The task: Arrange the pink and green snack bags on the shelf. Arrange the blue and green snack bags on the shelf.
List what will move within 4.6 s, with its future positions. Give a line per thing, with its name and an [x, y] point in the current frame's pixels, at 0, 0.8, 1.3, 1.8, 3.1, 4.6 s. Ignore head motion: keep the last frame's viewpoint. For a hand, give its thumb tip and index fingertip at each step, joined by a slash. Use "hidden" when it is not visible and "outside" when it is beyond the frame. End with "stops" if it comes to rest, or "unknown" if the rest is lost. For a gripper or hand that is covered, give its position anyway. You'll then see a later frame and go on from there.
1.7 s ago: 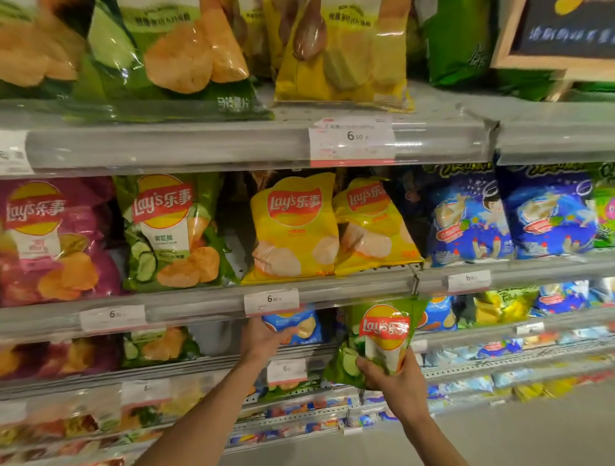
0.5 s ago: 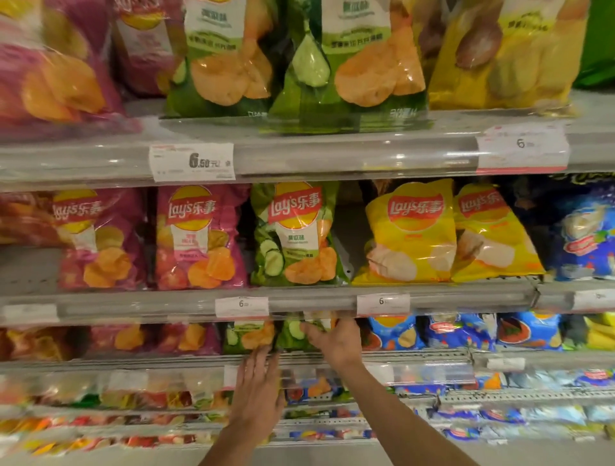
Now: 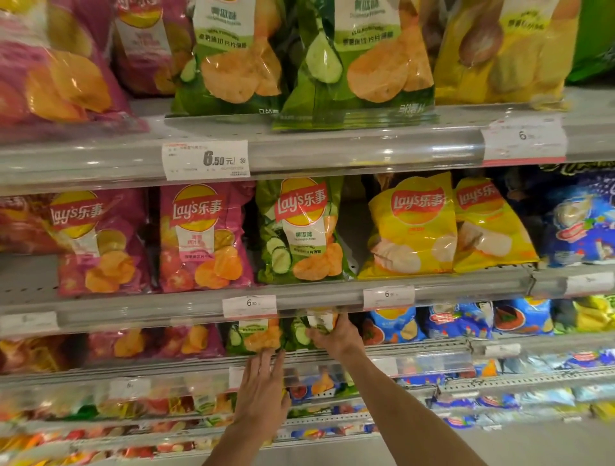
green Lay's cucumber chip bag: [309, 331] [325, 331] stops
dark blue Lonely God snack bag: [459, 320] [459, 320] [459, 320] [467, 321] [460, 320] [535, 317]
blue Lay's chip bag: [523, 316] [523, 316] [523, 316] [523, 315] [580, 328] [514, 349]
left hand: [292, 385]/[282, 344] [393, 367]/[386, 351] [462, 339]/[442, 329] [488, 316]/[441, 302] [476, 320]/[433, 301] [445, 383]/[432, 351]
right hand: [307, 328]/[335, 310] [461, 350]/[463, 349] [545, 329]/[553, 323] [513, 318]/[528, 303] [570, 346]/[585, 333] [517, 370]/[521, 344]

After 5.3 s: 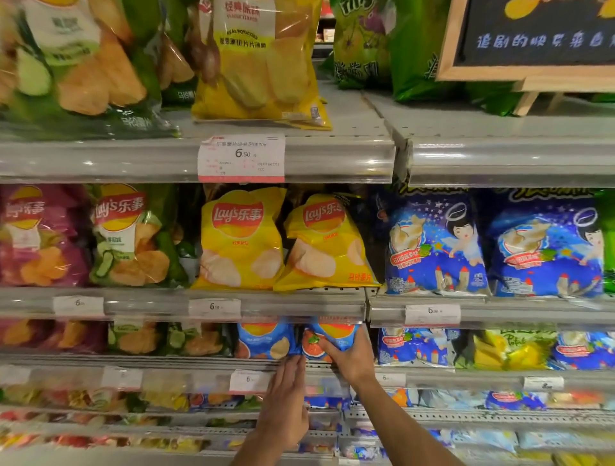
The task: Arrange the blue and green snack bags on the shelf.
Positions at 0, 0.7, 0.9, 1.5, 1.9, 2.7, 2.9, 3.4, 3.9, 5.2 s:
yellow-green durian potato chip bag: [507, 349] [507, 349] [507, 349] [507, 349] [507, 349] [510, 349] [503, 349] [509, 347] [563, 348] [613, 349]
dark blue Lonely God snack bag: [583, 350] [583, 350] [583, 350] [583, 350] [583, 350] [580, 352] [567, 354] [589, 351] outside [595, 382]
left hand: [302, 397]/[300, 348] [303, 401]/[300, 347] [322, 392]/[300, 346] [437, 392]/[414, 379] [509, 375]/[489, 360] [524, 353]/[476, 323] [522, 351]/[460, 334] [510, 359]/[490, 340] [577, 356]/[533, 345] [510, 407]/[494, 379]
right hand: [320, 345]/[340, 336] [309, 347]/[340, 331] [324, 361]/[347, 337] [531, 376]/[536, 373] outside [581, 353]/[608, 347] [576, 351]/[584, 354] [602, 350]/[604, 336] outside outside

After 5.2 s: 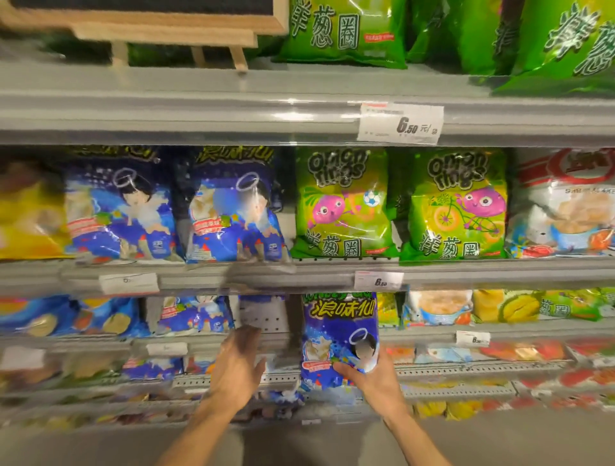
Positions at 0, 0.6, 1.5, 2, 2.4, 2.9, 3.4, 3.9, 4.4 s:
dark blue Lonely God snack bag: [340, 339] [276, 314] [268, 315] stops
yellow-green durian potato chip bag: [506, 306] [506, 306] [506, 306] [506, 306] [506, 306] [505, 306] [502, 306] [504, 306] [530, 305]
left hand: [262, 366]/[257, 342] [242, 365]/[226, 321] [250, 365]/[234, 326] [319, 371]/[316, 362] [421, 339]/[416, 334] [452, 314]/[424, 302] [449, 312]/[413, 294] [451, 311]/[414, 296] [455, 307]/[419, 293]
right hand: [333, 369]/[350, 342] [267, 313]/[299, 292] [266, 333]/[287, 315] [389, 343]/[393, 338] [502, 329]/[508, 329] [509, 309]/[528, 294] [502, 310]/[521, 295] [506, 301]/[511, 300] [535, 303]/[552, 288]

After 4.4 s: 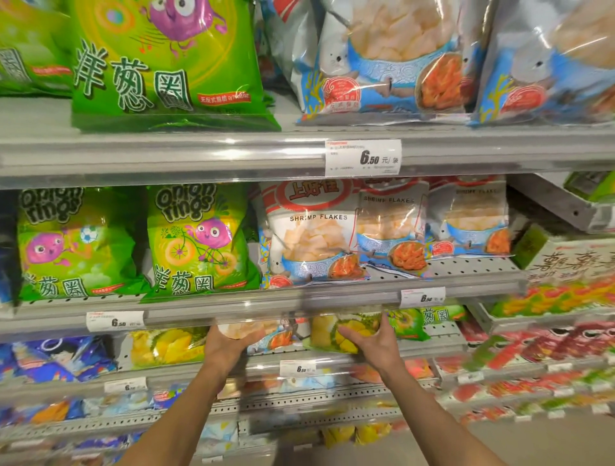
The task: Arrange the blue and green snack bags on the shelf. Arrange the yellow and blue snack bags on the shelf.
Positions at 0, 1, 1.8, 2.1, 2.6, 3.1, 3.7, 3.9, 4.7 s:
white shrimp flakes bag: [259, 334] [335, 329] [327, 330] stops
yellow-green durian potato chip bag: [346, 330] [413, 351] [266, 363] [242, 341] [242, 340] [238, 339] [244, 334] stops
left hand: [263, 337]/[238, 322] [340, 334]/[334, 326] [198, 431]/[196, 381] [194, 400]/[188, 357] [198, 403]/[190, 356] [196, 405]/[190, 357] [197, 405]/[189, 359] [195, 405]/[185, 368] outside/[139, 464]
right hand: [338, 328]/[377, 309] [410, 378]/[424, 349] [264, 390]/[286, 353] [239, 338]/[268, 323] [243, 340]/[266, 323] [243, 346]/[263, 328] [261, 357]/[276, 341] [260, 368]/[277, 358] [245, 440]/[249, 434]

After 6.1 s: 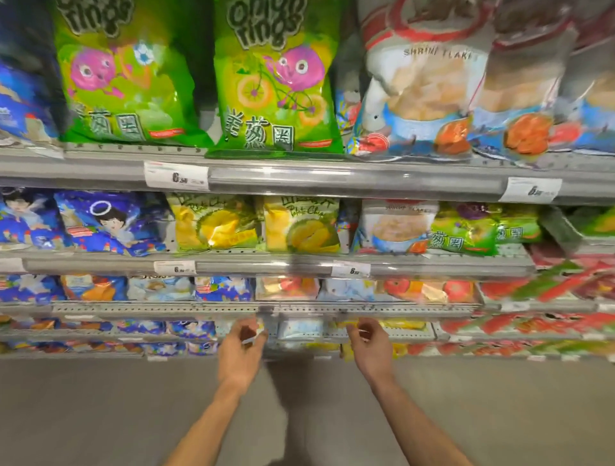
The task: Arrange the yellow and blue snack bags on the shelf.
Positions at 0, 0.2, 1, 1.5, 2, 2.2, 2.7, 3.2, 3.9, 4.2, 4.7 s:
orange snack bag with pink fruit picture: [287, 287] [287, 287] [291, 281] [299, 284] [350, 287] [350, 288] [359, 286] stops
light blue corn stick bag: [347, 289] [347, 289] [341, 287] [353, 297] [405, 312] [397, 315] [328, 311] [281, 286] [286, 288] [293, 284] [293, 284]
left hand: [263, 339]/[258, 331] [275, 313]/[269, 302] [293, 274]/[276, 272] [303, 278]/[292, 282] [344, 276]/[347, 277] [349, 272]/[361, 282] [276, 322]/[285, 309] [226, 345]/[226, 304] [230, 337]/[228, 296] [222, 340]/[226, 300] [153, 305]/[150, 296]
right hand: [348, 325]/[356, 325] [350, 304]/[362, 299] [340, 279]/[364, 284] [351, 297]/[361, 284] [395, 333]/[405, 318] [387, 338]/[397, 322] [323, 330]/[337, 313] [278, 281]/[301, 275] [284, 290]/[312, 281] [283, 306]/[300, 298] [230, 306]/[255, 291]

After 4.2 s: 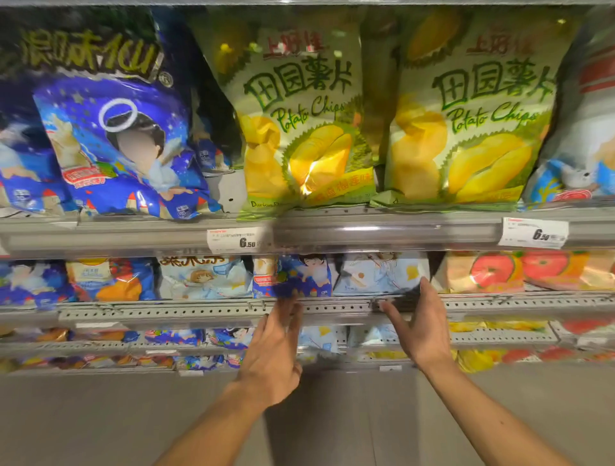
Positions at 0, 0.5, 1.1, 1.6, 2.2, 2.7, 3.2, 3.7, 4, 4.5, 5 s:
light blue corn stick bag: [205, 277] [205, 277] [210, 273] [209, 274] [289, 277] [276, 275] [299, 273] stops
dark blue Lonely God snack bag: [293, 275] [293, 275] [286, 275] [284, 275] [390, 312] [342, 331] [212, 310] [191, 280] [190, 275] [203, 274] [202, 275]
left hand: [299, 354]/[300, 295] [197, 305]/[194, 292] [210, 275]/[198, 254] [205, 265]/[190, 243] [291, 266]/[272, 245] [288, 301]/[267, 270] [127, 349]/[124, 301] [123, 345]/[126, 294] [126, 343]/[129, 296] [128, 343]/[126, 294] [126, 364]/[131, 309]
right hand: [383, 302]/[407, 290] [309, 304]/[340, 281] [271, 279]/[310, 258] [278, 265]/[304, 279] [364, 344]/[386, 321] [327, 385]/[352, 343] [192, 337]/[229, 306] [176, 280]/[210, 256] [174, 274]/[213, 248] [190, 275]/[222, 260] [187, 284]/[223, 269]

